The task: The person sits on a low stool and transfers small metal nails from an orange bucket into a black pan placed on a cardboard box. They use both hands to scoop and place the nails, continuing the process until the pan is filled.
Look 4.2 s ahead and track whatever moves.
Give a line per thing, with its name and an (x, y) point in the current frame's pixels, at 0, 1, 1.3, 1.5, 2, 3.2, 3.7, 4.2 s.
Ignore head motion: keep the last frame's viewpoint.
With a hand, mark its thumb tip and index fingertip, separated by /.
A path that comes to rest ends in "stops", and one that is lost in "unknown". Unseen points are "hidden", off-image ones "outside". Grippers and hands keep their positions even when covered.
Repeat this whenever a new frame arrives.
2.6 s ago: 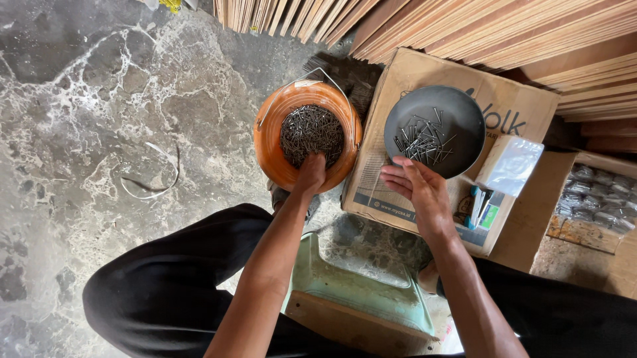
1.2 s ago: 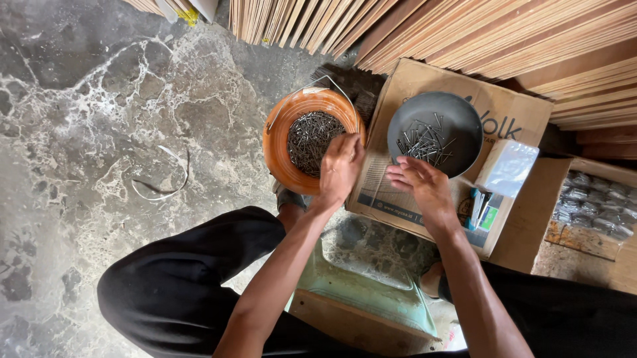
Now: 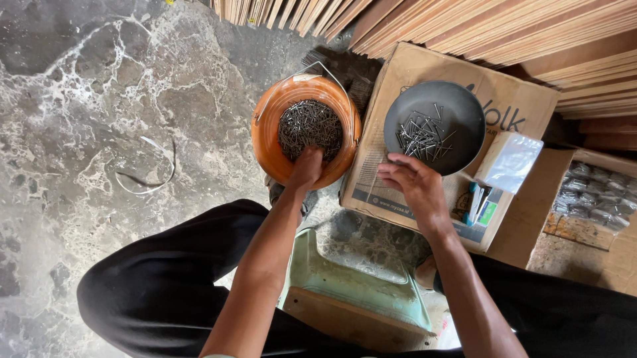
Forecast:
small bunch of metal nails: hidden (370, 148) (416, 155) (422, 155) hidden hidden hidden hidden
left hand: (321, 161)/(321, 152) (367, 153)/(367, 146) (405, 174)/(414, 167) (347, 136)/(348, 134) (323, 164)/(323, 157) (403, 162)/(417, 155) (329, 127)/(330, 118) (324, 167)/(319, 157)
right hand: (393, 169)/(389, 154) (391, 163)/(381, 163) (427, 155)/(418, 150) (435, 154)/(437, 146) (390, 172)/(395, 150) (415, 154)/(405, 149) (444, 155)/(436, 149) (398, 167)/(401, 151)

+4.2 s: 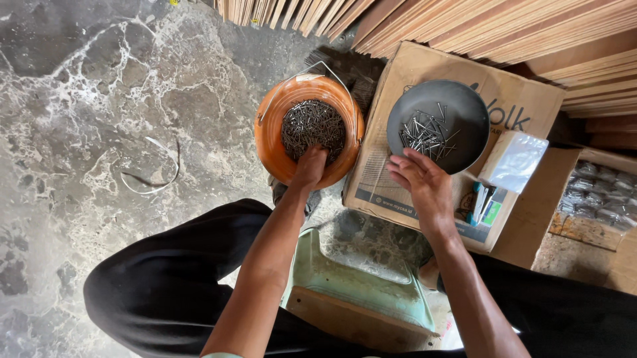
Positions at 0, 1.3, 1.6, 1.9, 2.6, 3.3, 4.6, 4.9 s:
left hand: (328, 166)/(323, 156) (420, 173)/(434, 169) (386, 158)/(395, 144) (317, 148)/(322, 140) (331, 163)/(330, 156) (375, 149)/(371, 147) (325, 164)/(326, 155) (318, 157)/(322, 143)
right hand: (401, 165)/(404, 149) (426, 151)/(409, 149) (445, 152)/(438, 144) (425, 156)/(442, 137) (383, 174)/(381, 158) (396, 166)/(387, 162) (393, 171)/(393, 151) (392, 174)/(391, 154)

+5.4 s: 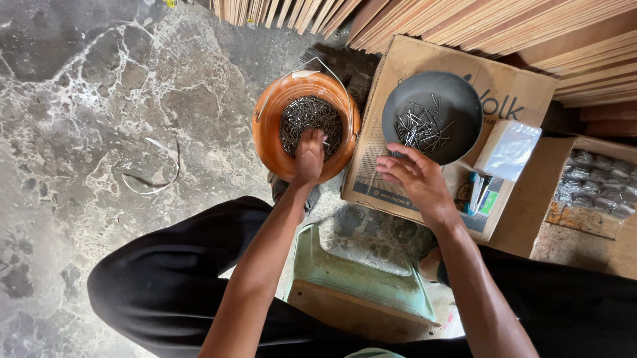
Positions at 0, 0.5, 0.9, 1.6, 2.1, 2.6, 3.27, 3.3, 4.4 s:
small bunch of metal nails: (320, 138) (417, 152) hidden hidden hidden hidden hidden hidden hidden
small bunch of metal nails: hidden hidden hidden hidden (311, 134) (415, 157) hidden hidden hidden
left hand: (327, 135)/(324, 134) (414, 169)/(422, 160) (322, 143)/(326, 133) (320, 155)/(322, 153) (319, 140)/(319, 137) (420, 169)/(419, 163) (319, 152)/(321, 138) (320, 152)/(320, 138) (319, 145)/(320, 137)
right hand: (387, 164)/(386, 144) (429, 146)/(411, 147) (424, 142)/(414, 139) (382, 166)/(376, 155) (382, 167)/(377, 155) (424, 149)/(413, 144) (413, 150)/(417, 137) (410, 151)/(412, 138) (393, 162)/(388, 146)

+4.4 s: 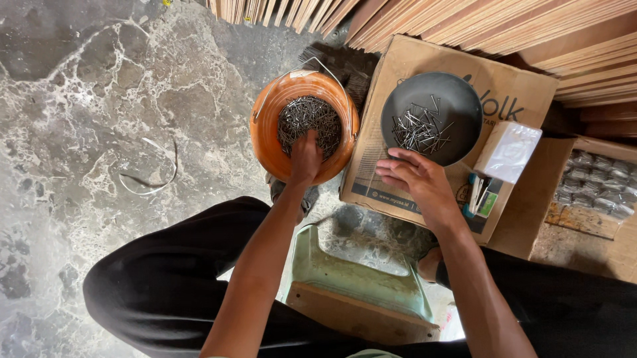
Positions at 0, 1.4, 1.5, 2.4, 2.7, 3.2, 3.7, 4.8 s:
left hand: (318, 146)/(319, 139) (321, 157)/(322, 149) (320, 158)/(322, 152) (318, 156)/(318, 154) (320, 155)/(319, 156) (397, 150)/(398, 148) (384, 128)/(386, 117) (315, 158)/(316, 144)
right hand: (393, 167)/(388, 150) (391, 160)/(387, 148) (387, 164)/(383, 150) (388, 168)/(383, 156) (387, 167)/(382, 156) (411, 141)/(402, 132) (443, 141)/(432, 134) (378, 166)/(375, 152)

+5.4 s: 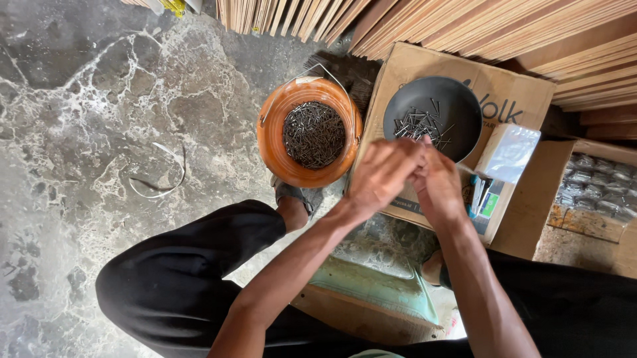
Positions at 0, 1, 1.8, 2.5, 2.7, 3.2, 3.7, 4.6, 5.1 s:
left hand: (415, 155)/(426, 154) (321, 160)/(328, 150) (324, 165)/(325, 156) (352, 135)/(350, 130) (395, 153)/(403, 149) (329, 151)/(334, 134) (332, 157)/(334, 147) (331, 152)/(337, 138) (379, 146)/(383, 137)
right hand: (422, 140)/(401, 141) (378, 172)/(371, 154) (377, 173)/(370, 158) (385, 165)/(379, 155) (416, 141)/(400, 143) (421, 145)/(417, 144) (382, 164)/(383, 150) (388, 161)/(384, 151) (446, 144)/(444, 132)

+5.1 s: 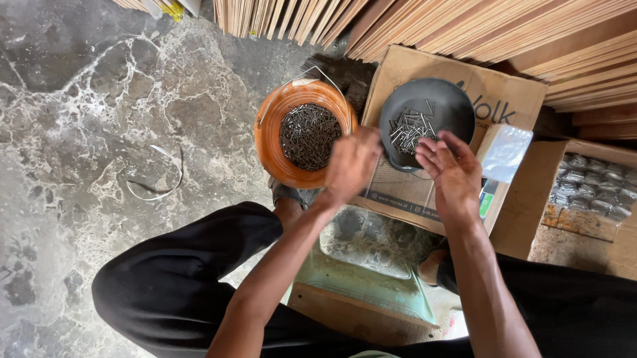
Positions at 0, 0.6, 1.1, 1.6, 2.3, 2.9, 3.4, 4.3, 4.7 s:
left hand: (375, 147)/(378, 138) (330, 159)/(330, 156) (330, 161)/(329, 162) (319, 136)/(322, 138) (345, 147)/(352, 134) (322, 162)/(325, 155) (324, 158)/(322, 153) (357, 141)/(358, 127) (323, 162)/(322, 153)
right hand: (440, 145)/(438, 133) (389, 161)/(391, 141) (385, 163)/(386, 144) (379, 165)/(377, 151) (428, 142)/(412, 143) (381, 163)/(378, 150) (381, 164)/(377, 151) (430, 137)/(440, 128) (382, 169)/(383, 149)

